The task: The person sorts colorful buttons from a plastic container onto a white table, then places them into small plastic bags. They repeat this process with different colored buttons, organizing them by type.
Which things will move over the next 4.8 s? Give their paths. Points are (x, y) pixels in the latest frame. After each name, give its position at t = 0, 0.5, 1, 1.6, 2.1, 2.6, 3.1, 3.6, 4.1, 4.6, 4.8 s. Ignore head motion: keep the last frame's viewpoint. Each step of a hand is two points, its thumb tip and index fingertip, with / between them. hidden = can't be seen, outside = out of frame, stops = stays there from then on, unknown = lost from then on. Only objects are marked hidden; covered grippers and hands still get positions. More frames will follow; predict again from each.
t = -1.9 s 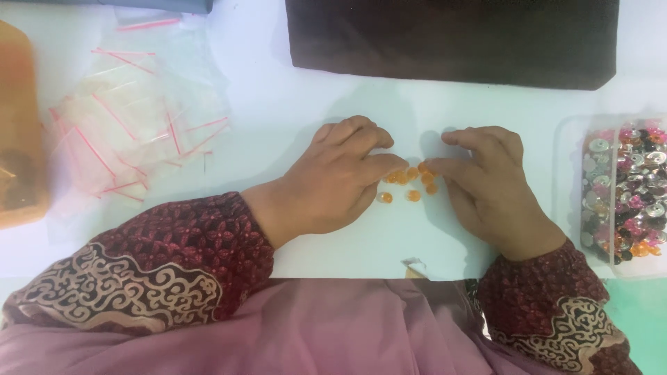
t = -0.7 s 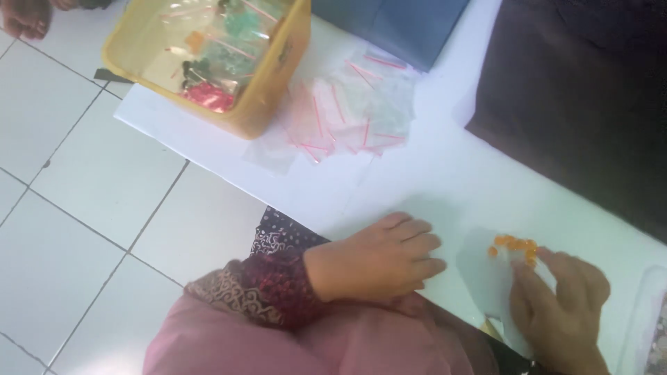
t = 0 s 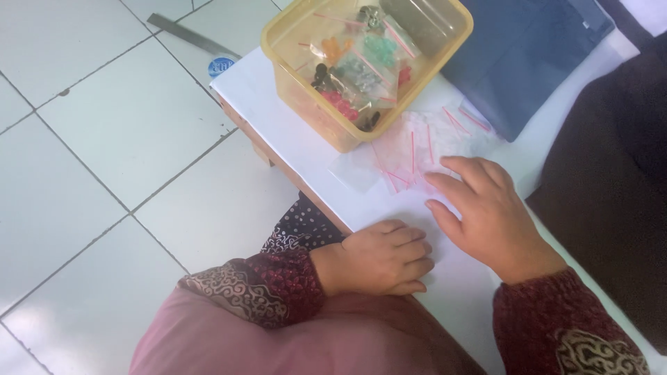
small clear zip bag: hidden (458, 157) outside outside outside outside outside outside outside outside outside
left hand: (426, 289)/(426, 264) (426, 288)/(428, 268) outside outside outside outside outside outside outside outside outside
right hand: (432, 202)/(427, 179) (451, 163)/(448, 163) outside outside outside outside outside outside outside outside outside

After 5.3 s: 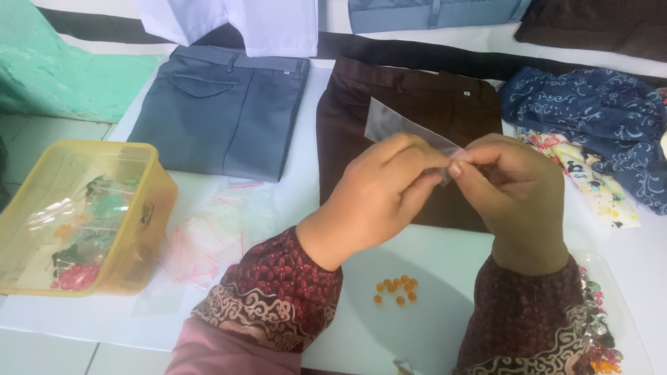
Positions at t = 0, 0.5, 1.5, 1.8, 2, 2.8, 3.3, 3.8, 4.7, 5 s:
small clear zip bag: (411, 135) (456, 139) (448, 131) (429, 155) (453, 155) (429, 175) (438, 179) (435, 162) (423, 218) (380, 222)
left hand: (437, 171)/(449, 163) (444, 179)/(444, 168) (432, 196)/(462, 148) (438, 163)/(470, 148) (438, 165)/(455, 158) (410, 163)/(426, 157) (454, 175)/(453, 140) (447, 160)/(444, 128) (425, 206)/(438, 184) (393, 241)/(393, 204)
right hand: (455, 162)/(455, 171) (453, 175)/(441, 174) (468, 170)/(469, 156) (448, 179)/(455, 174) (451, 178)/(454, 172) (455, 169)/(457, 167) (445, 162)/(462, 154) (436, 165)/(433, 168) (428, 211)/(432, 200) (422, 245)/(415, 243)

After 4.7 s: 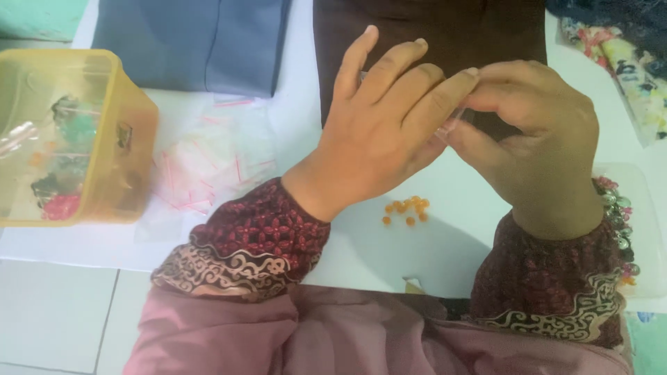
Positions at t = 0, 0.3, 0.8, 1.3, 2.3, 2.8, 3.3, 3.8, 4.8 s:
small clear zip bag: (443, 123) (387, 135) (376, 158) (378, 167) (366, 143) (368, 142) (388, 181) (380, 171) (375, 159)
pinch of orange buttons: (402, 204) (402, 204) (402, 204) (402, 204) (402, 204) (402, 204) hidden hidden (412, 169)
pinch of orange buttons: (422, 213) (422, 213) (422, 213) (422, 213) (422, 213) (423, 205) (408, 173) hidden hidden
pinch of orange buttons: (419, 201) (419, 201) (416, 195) (415, 159) hidden hidden hidden hidden hidden
left hand: (448, 105)/(468, 72) (402, 157)/(404, 111) (389, 180)/(388, 133) (391, 186)/(394, 143) (389, 163)/(380, 114) (388, 161)/(379, 116) (398, 202)/(405, 160) (395, 196)/(396, 148) (390, 185)/(389, 135)
right hand: (448, 116)/(455, 101) (436, 160)/(429, 157) (428, 200)/(425, 209) (424, 165)/(420, 164) (423, 213)/(419, 205) (423, 205)/(432, 212) (409, 177)/(410, 170) (413, 176)/(415, 163) (415, 173)/(408, 168)

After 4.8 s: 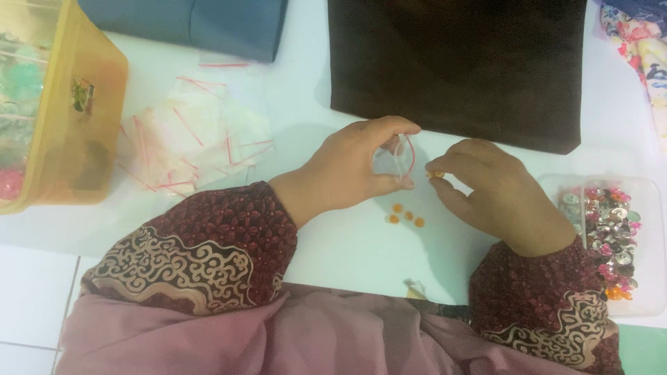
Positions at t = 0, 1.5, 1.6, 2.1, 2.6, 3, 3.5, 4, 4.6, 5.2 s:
small clear zip bag: (394, 158) (386, 149) (386, 151) (400, 179) (401, 182) (358, 103) (387, 143) (388, 149) (409, 127) (523, 99)
orange button: (394, 219) (394, 219) (394, 219) (394, 219) (394, 219) (394, 219) (394, 219) (394, 219) (428, 194) (641, 95)
orange button: (419, 222) (419, 222) (419, 222) (419, 222) (419, 222) (422, 207) (428, 182) hidden hidden hidden
pinch of orange buttons: (402, 211) (400, 209) (402, 210) (431, 178) (419, 175) hidden hidden hidden hidden hidden
left hand: (409, 190)/(414, 132) (399, 173)/(405, 127) (398, 174)/(405, 128) (408, 203)/(420, 155) (409, 207)/(423, 160) (388, 128)/(373, 68) (406, 170)/(407, 118) (408, 177)/(412, 123) (433, 159)/(436, 98) (541, 148)/(588, 33)
right hand: (437, 179)/(430, 172) (404, 218)/(406, 217) (401, 215)/(406, 216) (431, 185)/(432, 184) (425, 183)/(424, 184) (420, 228)/(423, 213) (430, 180)/(436, 180) (419, 200)/(426, 191) (430, 201)/(425, 197) outside

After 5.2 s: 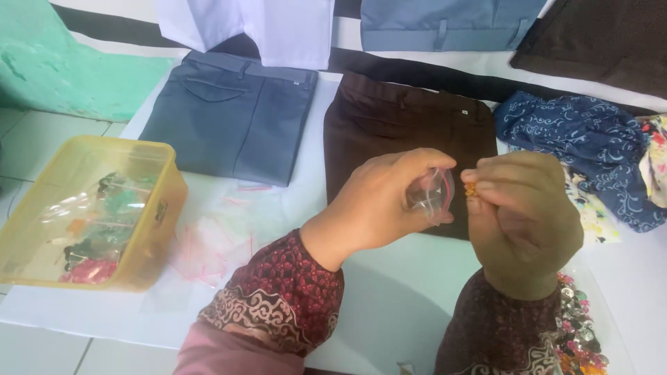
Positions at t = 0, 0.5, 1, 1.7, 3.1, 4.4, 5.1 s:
small clear zip bag: (431, 195) (428, 179) (438, 179) (446, 158) (445, 125) (434, 124) (438, 125)
left hand: (449, 220)/(448, 166) (450, 201)/(444, 154) (442, 198)/(438, 124) (427, 164)/(424, 167) (425, 161)/(426, 134) (423, 161)/(418, 137) (423, 164)/(419, 138)
right hand: (474, 183)/(481, 196) (457, 177)/(466, 167) (465, 163)/(472, 147) (465, 150)/(497, 113) (435, 162)/(466, 116) (430, 163)/(454, 121) (432, 160)/(454, 124)

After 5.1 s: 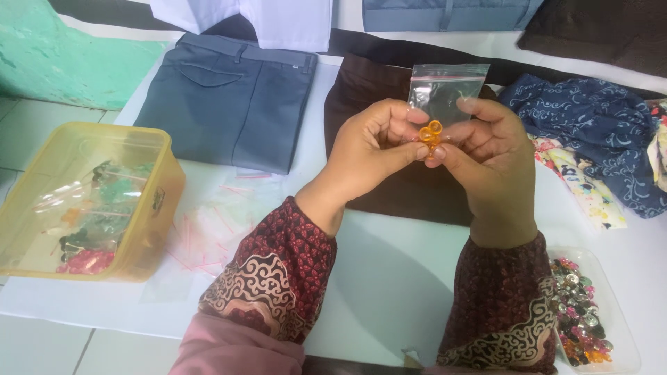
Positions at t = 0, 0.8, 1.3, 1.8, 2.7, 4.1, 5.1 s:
small clear zip bag: (444, 108) (445, 124) (440, 137) (430, 148) (423, 148) (420, 145) hidden
left hand: (428, 150)/(424, 122) (425, 144)/(426, 132) (423, 142)/(425, 131) (419, 135)/(422, 122) (414, 126)/(416, 124) (409, 123)/(415, 125) (390, 180)/(390, 179)
right hand: (436, 146)/(460, 107) (438, 146)/(456, 106) (439, 139)/(441, 124) (444, 138)/(445, 132) (462, 130)/(461, 132) (452, 132)/(451, 133) unknown

